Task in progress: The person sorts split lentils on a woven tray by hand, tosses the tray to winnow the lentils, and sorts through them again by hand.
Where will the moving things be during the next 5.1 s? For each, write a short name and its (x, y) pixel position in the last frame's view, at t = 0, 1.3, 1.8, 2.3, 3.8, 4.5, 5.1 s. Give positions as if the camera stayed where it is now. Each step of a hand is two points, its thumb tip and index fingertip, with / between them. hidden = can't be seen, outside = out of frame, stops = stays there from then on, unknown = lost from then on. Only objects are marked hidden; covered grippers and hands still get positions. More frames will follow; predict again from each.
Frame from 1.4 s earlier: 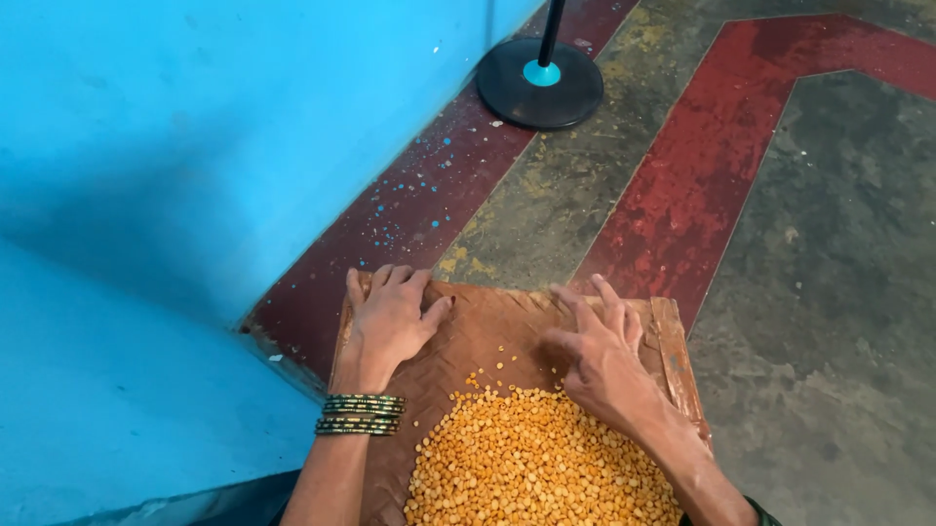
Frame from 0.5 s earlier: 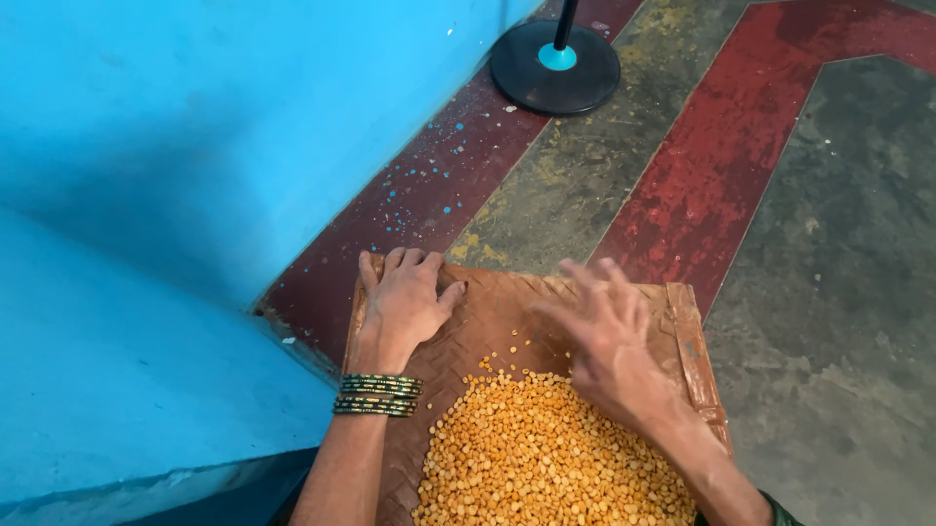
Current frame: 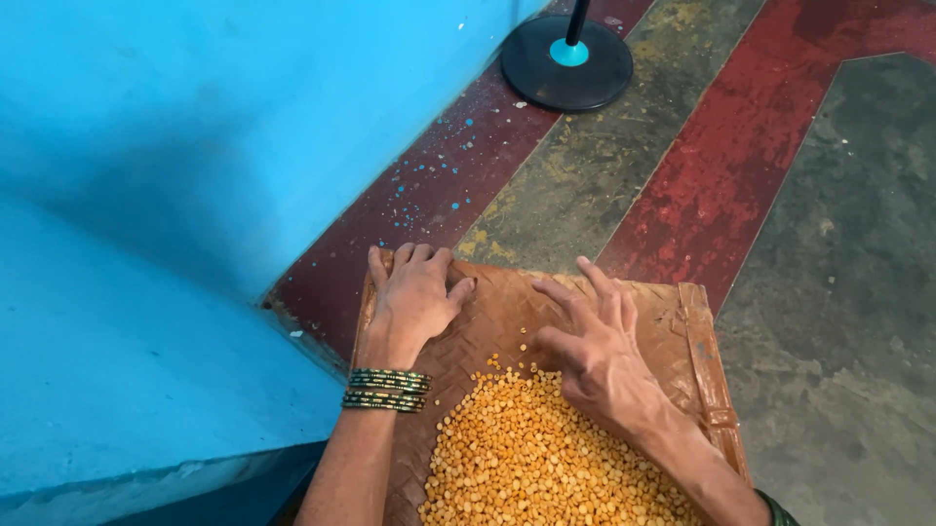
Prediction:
right hand: (562, 350)/(526, 349) (575, 321)/(524, 283) (583, 348)/(522, 317) (582, 383)/(507, 358) (609, 352)/(553, 315) (594, 377)/(530, 338) (540, 352)/(516, 332)

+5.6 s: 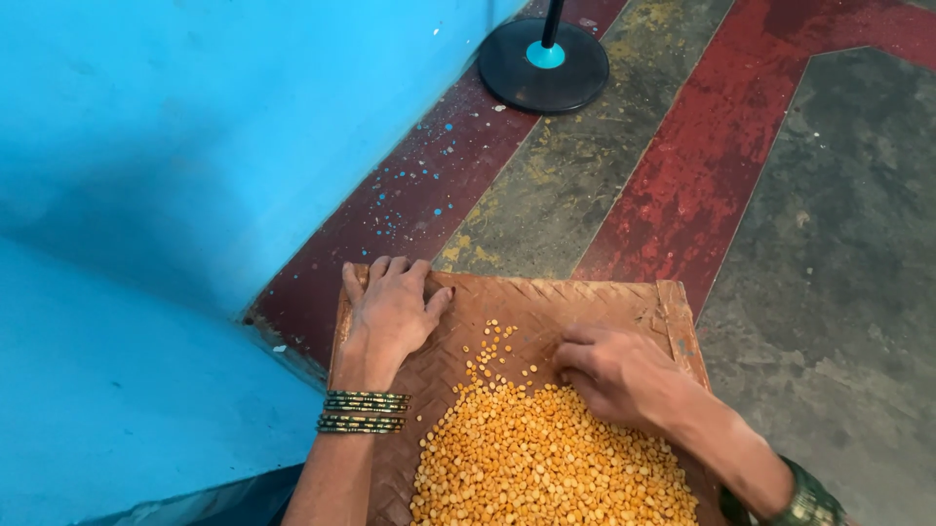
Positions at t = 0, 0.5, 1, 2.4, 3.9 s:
yellow split lentils: (541, 456) (539, 458) (529, 459) (511, 452) (532, 459)
right hand: (572, 371)/(553, 358) (508, 349)/(501, 341) (560, 368)/(517, 363) (523, 367)/(502, 312) (554, 338)/(507, 318)

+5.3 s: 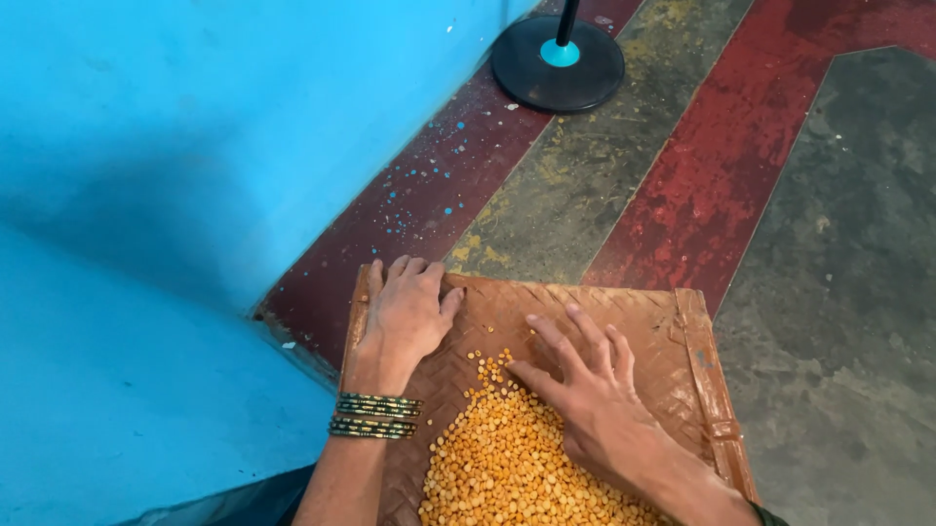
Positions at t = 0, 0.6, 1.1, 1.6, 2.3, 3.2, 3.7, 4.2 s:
yellow split lentils: (521, 462) (521, 461) (522, 461) (526, 462) (547, 457) stops
right hand: (587, 402)/(507, 358) (592, 384)/(518, 333) (589, 382)/(524, 365) (588, 370)/(527, 334) (640, 379)/(586, 349) (630, 370)/(569, 342) (626, 375)/(569, 366) (639, 357)/(597, 345)

